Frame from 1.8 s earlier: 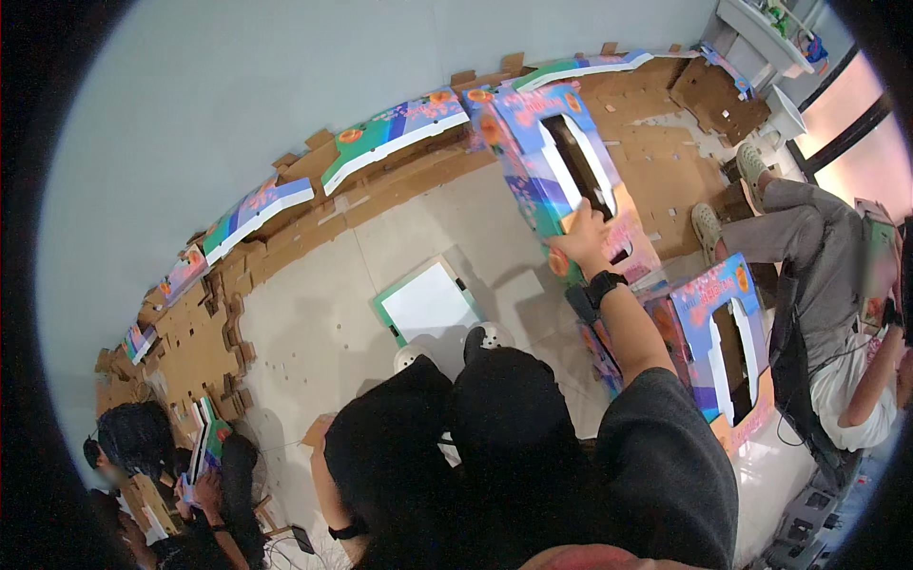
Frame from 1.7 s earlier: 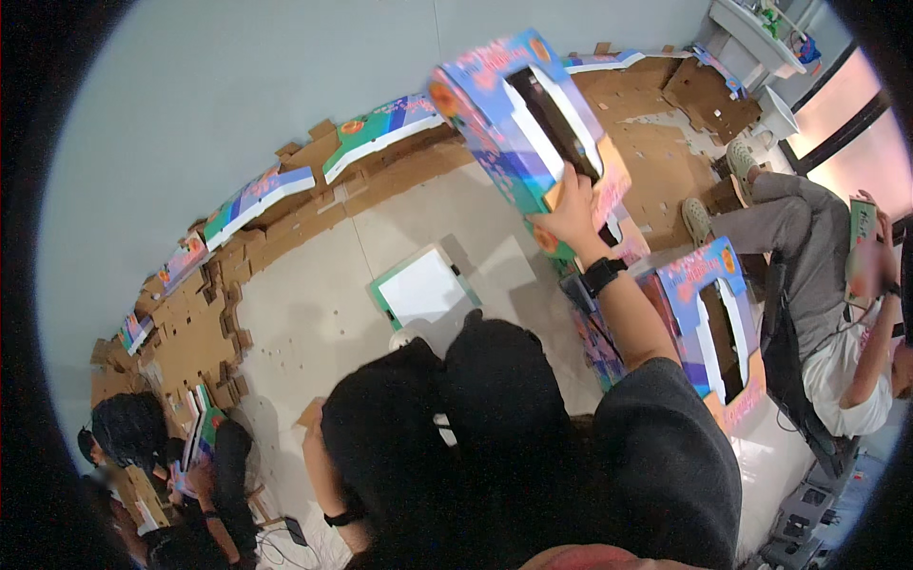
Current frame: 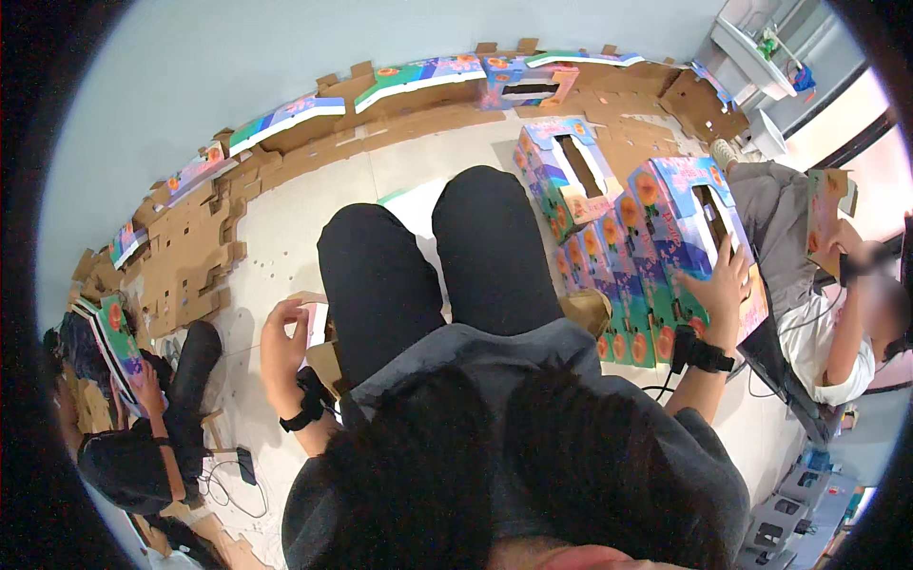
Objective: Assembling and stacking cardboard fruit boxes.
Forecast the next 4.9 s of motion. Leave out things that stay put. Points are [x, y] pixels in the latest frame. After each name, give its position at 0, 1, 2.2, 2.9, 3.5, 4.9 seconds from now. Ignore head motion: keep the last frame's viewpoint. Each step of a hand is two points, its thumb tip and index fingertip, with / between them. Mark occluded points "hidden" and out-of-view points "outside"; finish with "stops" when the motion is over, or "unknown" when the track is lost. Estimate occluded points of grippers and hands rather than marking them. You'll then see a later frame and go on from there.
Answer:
colorful cardboard peach box: [568, 171] [572, 172] [496, 81] [385, 197] [374, 166] [374, 150]
left hand: [302, 316]/[299, 301] [305, 313]/[298, 305] [283, 311]/[245, 280] [366, 367]/[348, 389] [388, 268]/[378, 244] [405, 213]/[374, 195]
right hand: [680, 282]/[731, 234] [555, 231]/[563, 232] [505, 138]/[516, 100] [523, 245]/[486, 226] [459, 236]/[469, 176] [452, 151]/[465, 123]

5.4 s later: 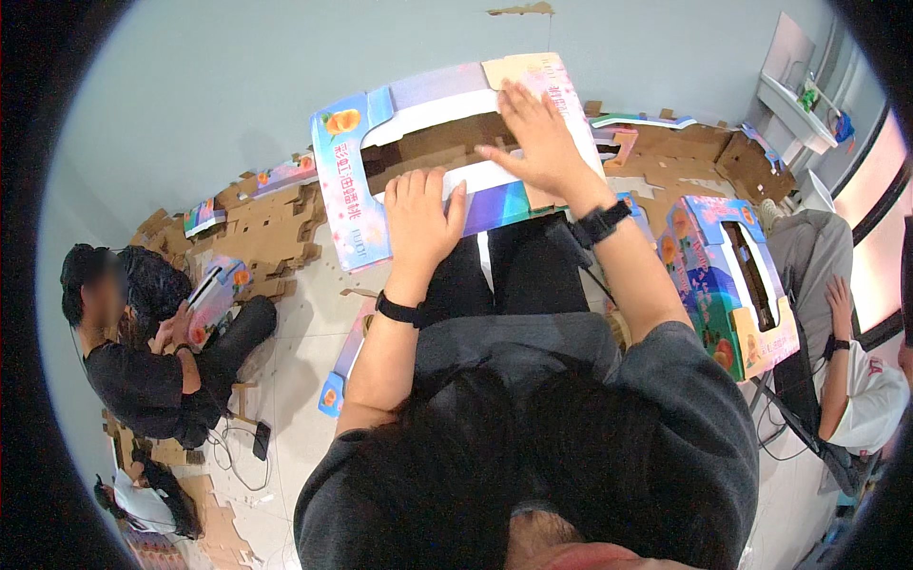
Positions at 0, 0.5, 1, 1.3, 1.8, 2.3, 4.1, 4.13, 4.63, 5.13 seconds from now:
colorful cardboard peach box: [454, 154] [459, 158] [453, 157] [450, 161] [439, 161] [437, 118] [505, 141] [505, 143] [496, 137] [496, 139]
colorful cardboard peach box: [349, 363] [349, 363] [349, 363] [349, 363] [349, 363] [349, 363] [389, 363] [389, 362] [389, 365] [349, 350]
left hand: [461, 187]/[442, 172] [464, 199]/[449, 177] [470, 204]/[449, 180] [486, 221]/[466, 180] [480, 300]/[482, 264] [332, 292]/[336, 309] [364, 335]/[355, 357] [367, 335]/[356, 358] [366, 366]/[385, 375] [314, 357]/[337, 362]
right hand: [482, 156]/[505, 93] [500, 241]/[489, 157] [499, 230]/[493, 159] [498, 234]/[492, 157] [508, 225]/[495, 157] [510, 180]/[505, 116] [541, 192]/[547, 137] [542, 192]/[548, 138] [530, 191]/[542, 136] [539, 196]/[543, 142]

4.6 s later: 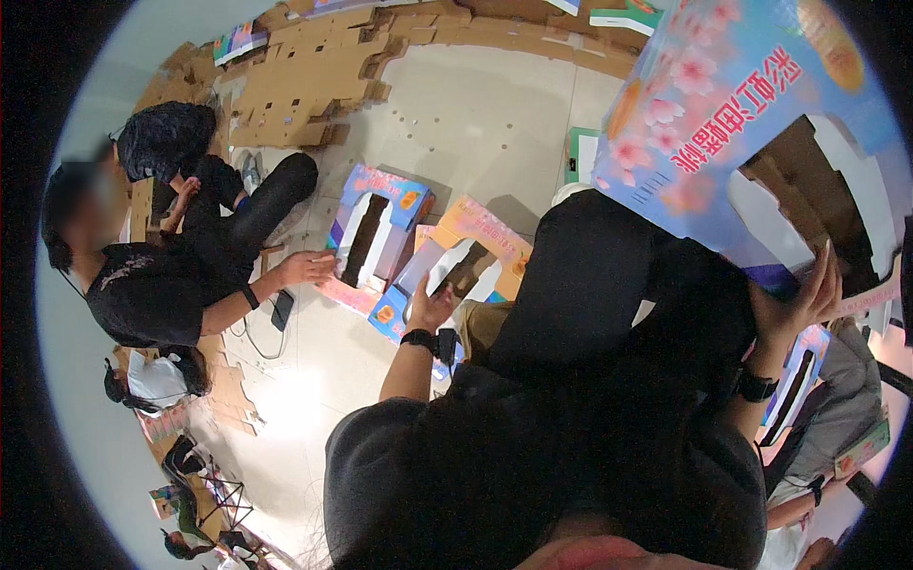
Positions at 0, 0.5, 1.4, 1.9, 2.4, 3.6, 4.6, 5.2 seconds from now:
colorful cardboard peach box: [778, 171] [771, 167] [879, 295] hidden [816, 430] [803, 433] stops
colorful cardboard peach box: [456, 278] [416, 266] outside outside [753, 561] [702, 556] outside [651, 415]
left hand: [427, 271]/[446, 280] [367, 266]/[395, 268] [554, 251]/[467, 205] [627, 463]/[591, 441] [662, 444]/[674, 414] [575, 274]/[617, 141] [586, 252]/[618, 139] [585, 237]/[603, 69]
right hand: [757, 255]/[826, 243] [757, 257]/[817, 239] [819, 342]/[873, 374] unknown

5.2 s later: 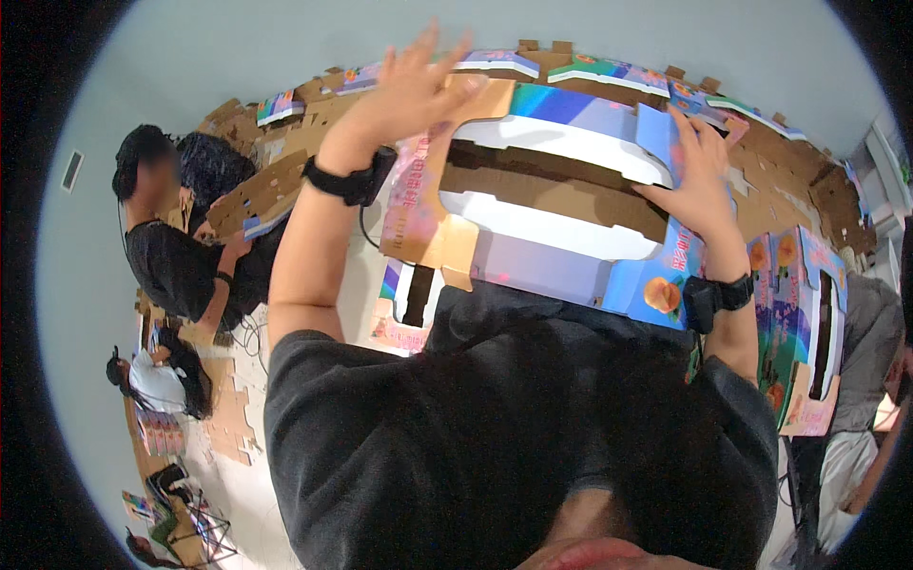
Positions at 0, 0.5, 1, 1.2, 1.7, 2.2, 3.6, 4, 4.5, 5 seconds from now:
colorful cardboard peach box: [549, 197] [603, 166] [653, 167] [647, 174] [639, 188] [649, 194] [569, 151] [574, 133] stops
colorful cardboard peach box: [411, 302] [411, 302] [427, 283] [425, 284] [439, 295] [441, 273] [451, 228] stops
left hand: [465, 94]/[461, 41] [351, 237]/[355, 240] [470, 318]/[435, 281] [464, 318]/[430, 282] [464, 317]/[443, 296] [471, 295]/[446, 264] [417, 167]/[395, 116] [515, 187]/[505, 113] [516, 162]/[497, 104] [522, 196]/[521, 101]
right hand: [647, 184]/[673, 108] [691, 174]/[719, 116] [716, 173]/[742, 120] [718, 178]/[742, 122] [716, 175]/[743, 119] [726, 182]/[744, 124] [663, 140]/[693, 78] [663, 132]/[696, 76] stops

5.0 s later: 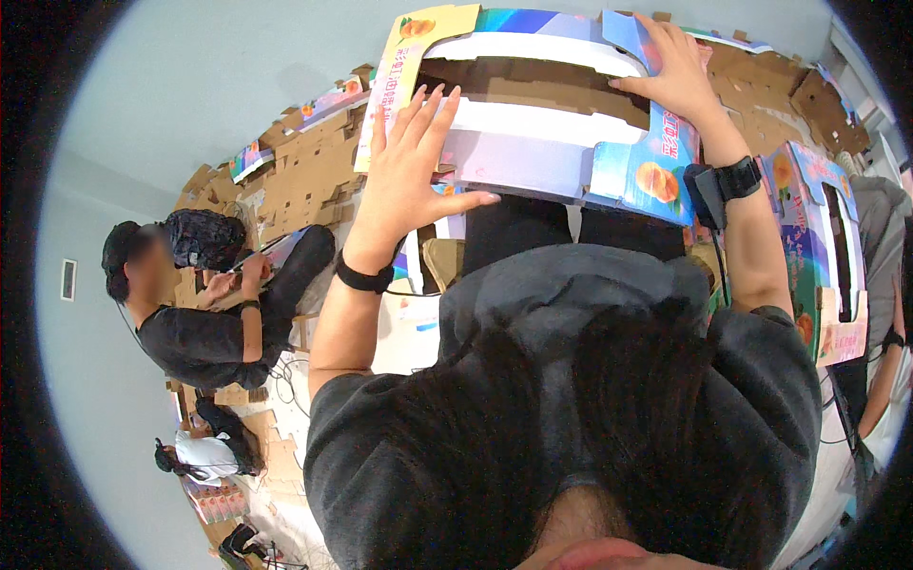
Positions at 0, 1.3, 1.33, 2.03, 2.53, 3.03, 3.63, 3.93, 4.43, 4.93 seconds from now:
colorful cardboard peach box: [531, 107] [535, 92] [535, 91] [568, 61] [889, 227] [850, 244] [847, 223] stops
colorful cardboard peach box: hidden [694, 149] [694, 149] [694, 149] [694, 149] [694, 149] [694, 149] [694, 149] [690, 147] [654, 94]
left hand: [491, 192]/[460, 97] [488, 187]/[462, 98] [491, 189]/[461, 99] [310, 247]/[282, 217] [329, 210]/[314, 200] [343, 198]/[323, 193] [365, 163]/[349, 154] [413, 194]/[414, 191] [426, 233]/[420, 232] [445, 207]/[435, 198]
right hand: [620, 80]/[638, 13] [573, 211]/[555, 122] [571, 207]/[553, 118] [620, 179]/[607, 95] [857, 267]/[899, 240] [825, 284]/[861, 250] [685, 152]/[694, 141] [682, 183]/[686, 187] [679, 195]/[702, 176] [637, 128]/[653, 112]

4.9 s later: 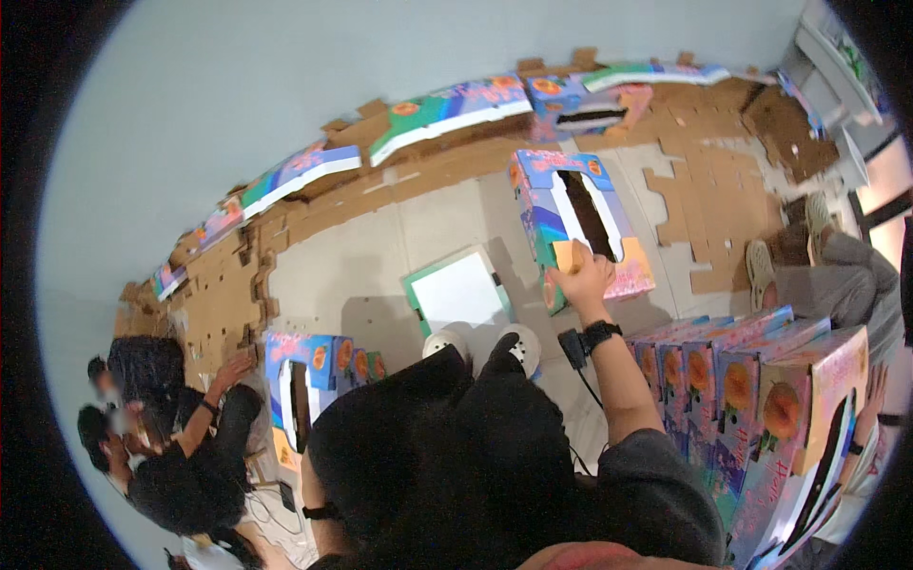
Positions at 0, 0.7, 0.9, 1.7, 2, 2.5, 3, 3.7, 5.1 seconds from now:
colorful cardboard peach box: [578, 225] [277, 384] [217, 548] [204, 514] [210, 486] [202, 454] [156, 442] [158, 477] [231, 534]
stack of colorful peach boxes: [702, 392] [702, 392] [702, 392] [702, 392] [702, 392] [702, 392] [670, 368] [672, 396] outside
left hand: [330, 446]/[320, 428] [353, 523]/[273, 457] outside/[256, 484] [359, 532]/[319, 502] [353, 525]/[318, 496] [299, 503]/[274, 468] [208, 508]/[194, 455] [181, 509]/[176, 458] outside/[302, 537]
right hand: [552, 273]/[578, 241] [388, 499]/[353, 512] outside outside [713, 548]/[737, 542] [775, 496]/[764, 487] [673, 430]/[663, 428] [680, 438]/[671, 424] outside

